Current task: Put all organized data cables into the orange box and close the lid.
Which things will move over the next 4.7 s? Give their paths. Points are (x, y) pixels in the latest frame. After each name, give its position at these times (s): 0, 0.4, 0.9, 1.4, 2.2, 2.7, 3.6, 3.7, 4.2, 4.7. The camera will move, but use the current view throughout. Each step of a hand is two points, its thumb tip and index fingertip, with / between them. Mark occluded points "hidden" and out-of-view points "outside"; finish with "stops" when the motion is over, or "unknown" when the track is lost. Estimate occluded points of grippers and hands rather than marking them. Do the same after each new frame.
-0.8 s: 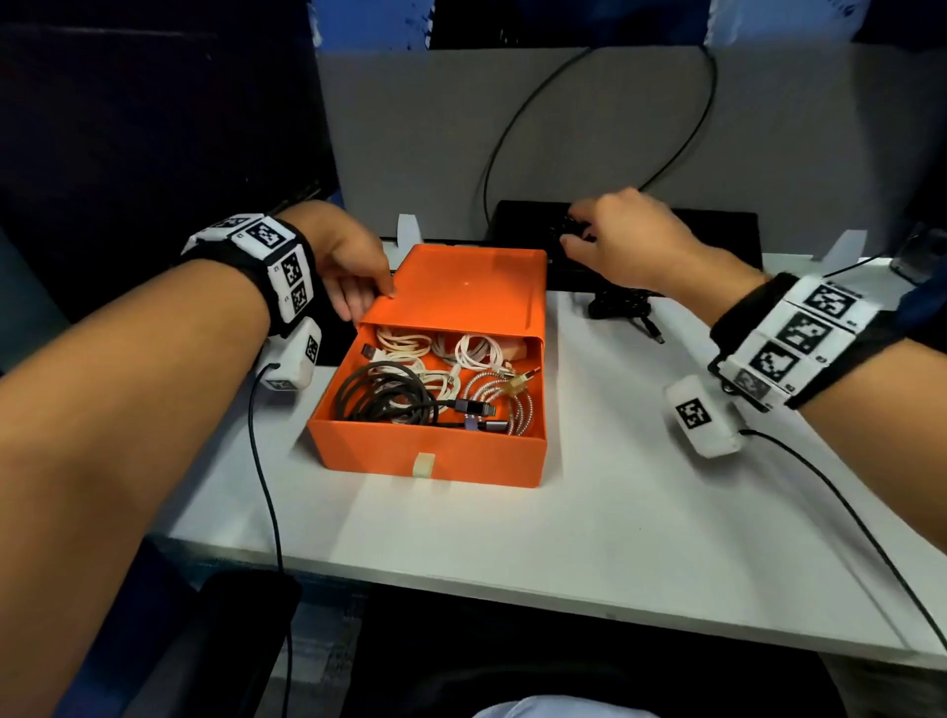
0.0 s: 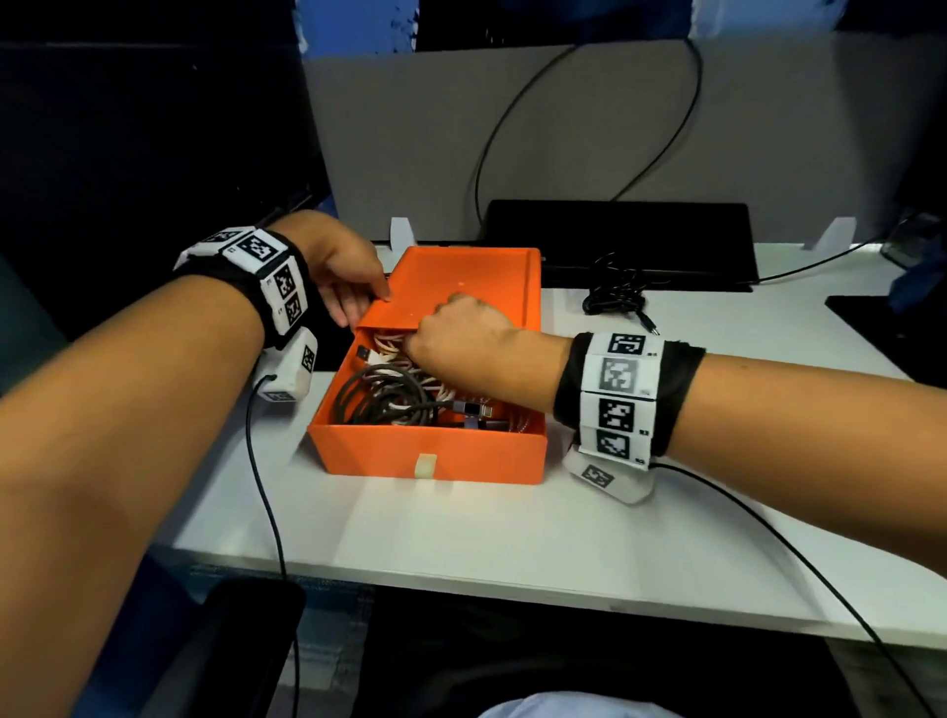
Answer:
orange box drawer: (434, 417) (434, 417) (434, 417) (434, 417) (434, 417) (434, 417) (434, 417) (435, 413) (443, 371) (443, 373)
large black coiled cable: (614, 298) (614, 298) (614, 298) (614, 298) (624, 290) (544, 278) hidden hidden hidden hidden
right hand: (432, 350)/(425, 356) (387, 411)/(388, 403) (357, 421)/(352, 399) (605, 313)/(606, 263) (640, 315)/(638, 296) (536, 271)/(519, 285) (451, 450)/(426, 382) (453, 437)/(435, 377) (447, 375)/(441, 345) (399, 404)/(383, 343)

